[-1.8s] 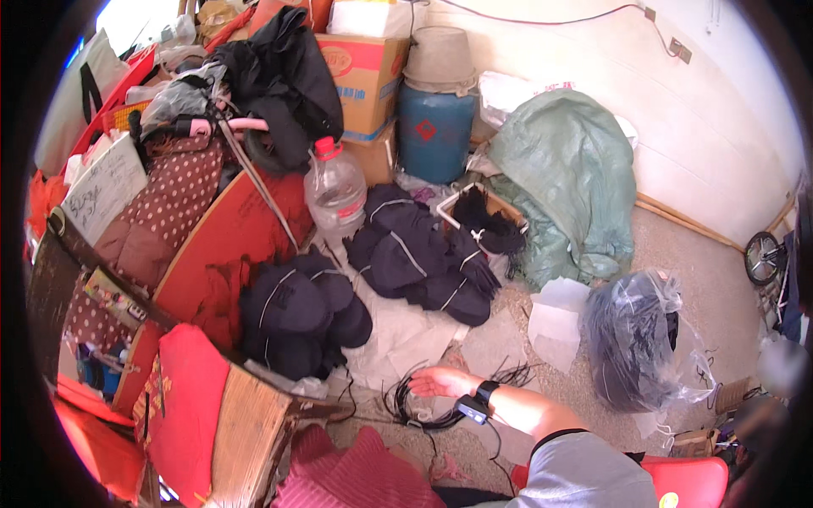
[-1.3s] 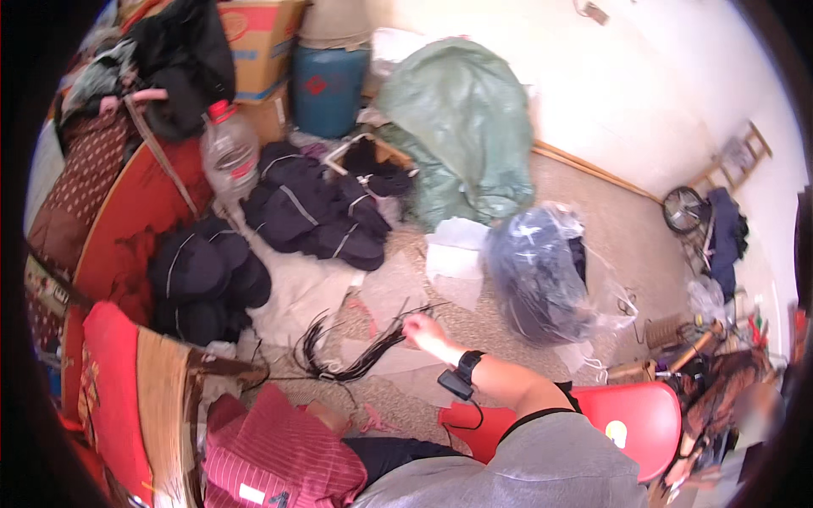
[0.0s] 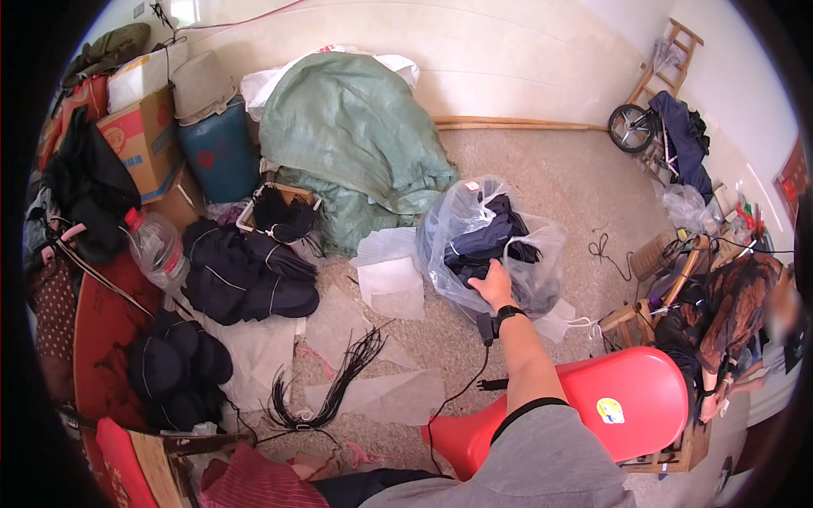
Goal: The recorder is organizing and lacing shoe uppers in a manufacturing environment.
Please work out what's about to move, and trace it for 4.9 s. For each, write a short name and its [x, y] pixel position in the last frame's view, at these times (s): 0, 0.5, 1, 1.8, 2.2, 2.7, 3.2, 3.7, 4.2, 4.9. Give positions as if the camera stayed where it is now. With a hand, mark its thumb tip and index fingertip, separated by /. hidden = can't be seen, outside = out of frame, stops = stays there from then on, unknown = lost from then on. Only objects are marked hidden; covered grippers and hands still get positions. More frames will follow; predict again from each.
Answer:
clear plastic bag of shoe uppers: [490, 251] [484, 251] [487, 251] [486, 250] [486, 253] [455, 312] stops
tied stack of navy shoe uppers: [475, 264] [475, 264] [475, 264] [477, 275] [491, 272] [494, 237] outside outside outside outside
right hand: [474, 278]/[496, 257] [463, 313]/[462, 299] [470, 300]/[480, 281] [468, 310]/[482, 292] [479, 298]/[496, 292] [504, 231]/[511, 215] [281, 491]/[230, 455] [183, 489]/[182, 484] [248, 379]/[250, 382] [283, 350]/[283, 354]

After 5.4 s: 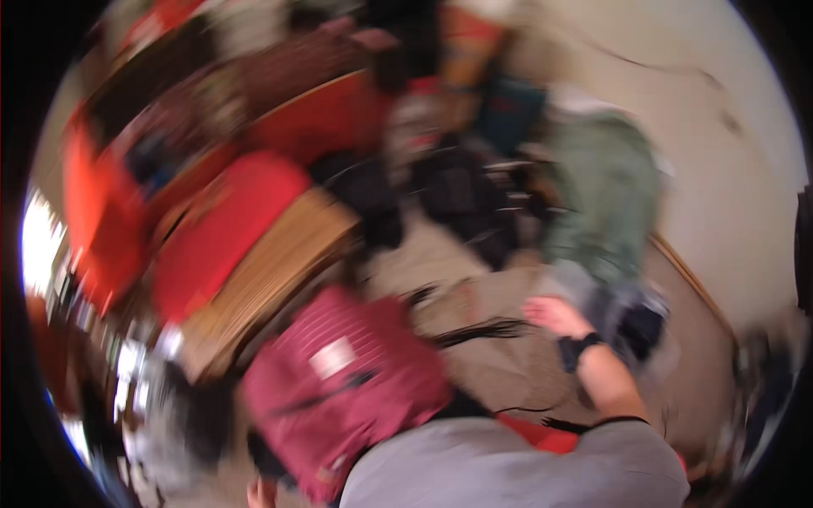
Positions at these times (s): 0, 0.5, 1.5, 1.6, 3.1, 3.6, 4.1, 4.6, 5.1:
clear plastic bag of shoe uppers: [631, 324] [643, 335] [632, 343] [631, 342] [636, 333] stops
stack of navy shoe uppers with gray toe band: [648, 332] [648, 332] [631, 340] [630, 339] [546, 308] [281, 363] [253, 390] [244, 378] [160, 416]
white tie string: hidden hidden hidden hidden [523, 296] [321, 406] [298, 428] [287, 430] [376, 378]
left hand: [264, 446]/[267, 445] [356, 315]/[357, 315] [335, 318]/[337, 315] [334, 318]/[337, 316] [321, 362]/[342, 348] [268, 395]/[272, 369] [248, 410]/[253, 389] [235, 406]/[236, 383] [159, 466]/[159, 442]
right hand: [535, 299]/[528, 302] [636, 327]/[636, 329] [623, 310]/[622, 319] [621, 309]/[619, 320] [559, 313]/[547, 306] [358, 373]/[351, 327] [335, 400]/[326, 394] [331, 416]/[324, 410] [381, 379]/[378, 378]

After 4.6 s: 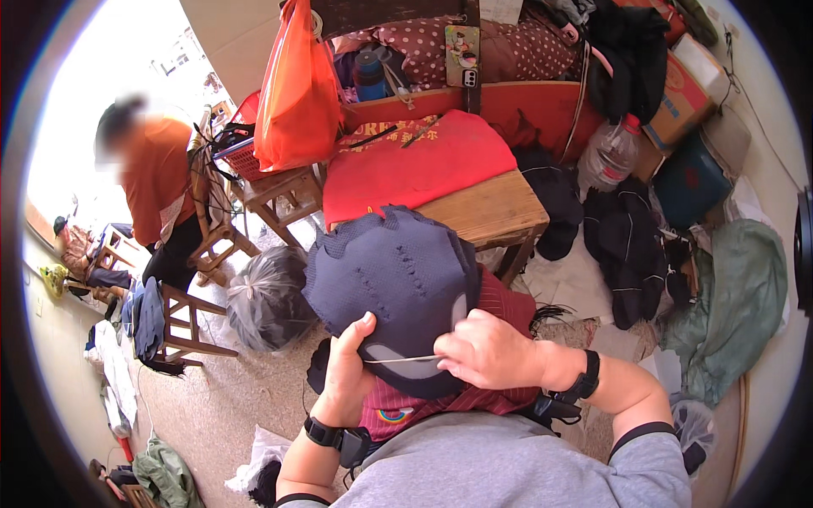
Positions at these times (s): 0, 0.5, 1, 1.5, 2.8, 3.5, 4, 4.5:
stack of navy shoe uppers with gray toe band: [394, 298] [268, 290] [300, 383] [335, 377] [321, 357] stops
white tie string: [404, 359] [503, 356] [519, 342] [516, 326] [402, 248] [409, 249] [404, 235] [370, 213]
single navy shoe upper: hidden hidden hidden hidden [322, 365] [266, 375] [295, 389] [361, 339]
yellow lacing needle: [373, 222] [373, 222] [373, 222] [373, 222] [373, 224] [407, 224] [386, 206] [430, 288]
left hand: [368, 317]/[374, 300] [238, 328]/[252, 310] [300, 394]/[301, 387] [333, 395]/[324, 389] [307, 399]/[305, 389] [210, 409]/[204, 402] [260, 412]/[252, 404] [311, 313]/[312, 293]
right hand: [451, 367]/[451, 359] [506, 359]/[504, 356] [523, 337]/[523, 341] [520, 322]/[518, 325] [384, 220]/[384, 215] [417, 239]/[424, 233] [394, 221]/[402, 214] [434, 300]/[425, 307]

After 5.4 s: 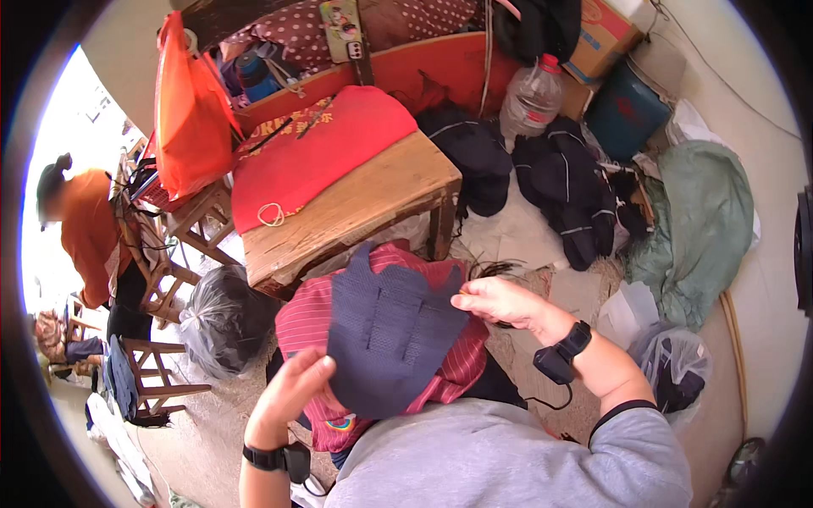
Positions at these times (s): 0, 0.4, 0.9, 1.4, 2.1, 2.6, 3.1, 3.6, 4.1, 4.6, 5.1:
single navy shoe upper: [389, 333] [395, 328] [394, 328] [396, 325] [395, 323] [406, 319] [402, 331] stops
yellow lacing needle: [451, 247] [482, 239] hidden hidden hidden hidden [466, 361] [484, 393] [415, 284] [409, 279] [399, 294]
single black shoelace: hidden hidden hidden hidden [539, 324] [534, 305] [422, 331] [355, 339] [375, 305] [381, 294] [377, 302]
left hand: [344, 378]/[351, 365] [346, 387]/[346, 391] [386, 359]/[396, 356] [388, 357]/[399, 358] [388, 353]/[397, 354] [398, 347]/[410, 347] [408, 343]/[432, 317] [324, 293]/[340, 271] [366, 304]/[384, 302] [377, 303]/[390, 295] [373, 303]/[382, 293]
right hand: [453, 299]/[466, 310] [477, 249]/[471, 258] [521, 319]/[522, 318] [524, 322]/[525, 317] [522, 328]/[523, 326] [541, 302]/[543, 301] [460, 366]/[456, 359] [498, 393]/[494, 387] [417, 297]/[413, 300] [423, 267]/[408, 271] [410, 289]/[396, 289]

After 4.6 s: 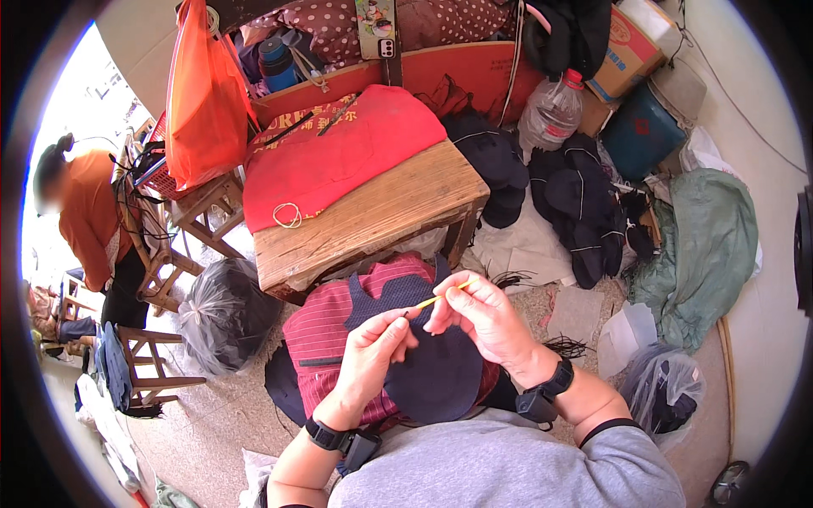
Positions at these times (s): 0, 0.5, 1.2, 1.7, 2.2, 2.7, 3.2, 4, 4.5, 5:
yellow lacing needle: [438, 297] [425, 310] [386, 319] [398, 325] [435, 317] [402, 321] [391, 334] [391, 324] [409, 319] [410, 313]
left hand: [403, 320]/[416, 312] [399, 319]/[408, 309] [383, 320]/[391, 309] [387, 317]/[390, 315] [419, 336]/[419, 328] [393, 343]/[390, 342] [372, 353]/[373, 347] [367, 338]/[371, 329] [399, 326]/[399, 323] [392, 326]/[382, 322]
right hand: [455, 288]/[440, 291] [439, 308]/[424, 308] [413, 325]/[405, 319] [422, 335]/[420, 326] [438, 317]/[427, 318] [439, 325]/[453, 294] [448, 316]/[457, 278] [428, 338]/[421, 311] [425, 328]/[423, 314] [419, 321]/[426, 307]

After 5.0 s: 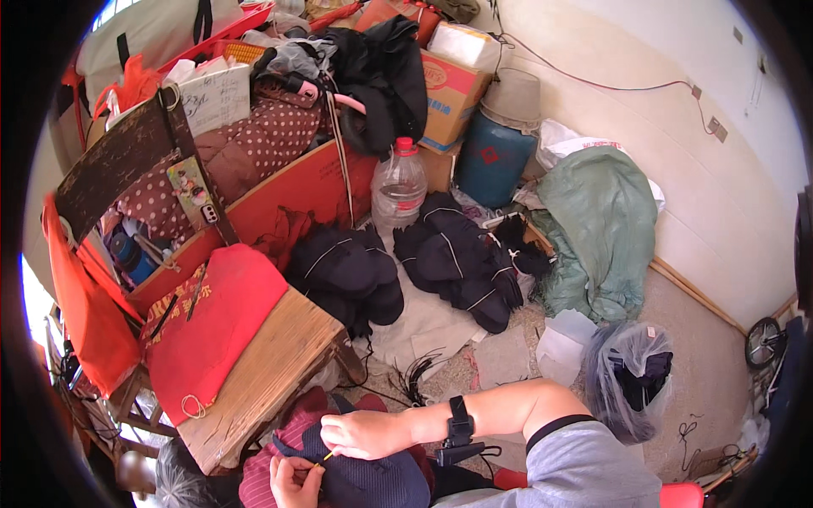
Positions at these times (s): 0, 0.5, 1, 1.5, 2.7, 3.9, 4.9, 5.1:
yellow lacing needle: [328, 456] [333, 454] [339, 453] hidden [519, 265] [319, 444] [374, 420] [377, 420]
single black shoelace: hidden hidden hidden hidden [402, 397] [326, 475] [349, 455] [350, 454]
left hand: [320, 470]/[310, 471] [325, 473]/[311, 468] [330, 473]/[315, 467] [320, 474]/[318, 476] [339, 476]/[321, 471] stops
right hand: [338, 460]/[338, 446] [340, 469]/[345, 456] [349, 461]/[333, 451] [315, 450]/[306, 447] [514, 272]/[500, 269] [340, 461]/[342, 448] [379, 449]/[383, 441] [381, 449]/[386, 441]

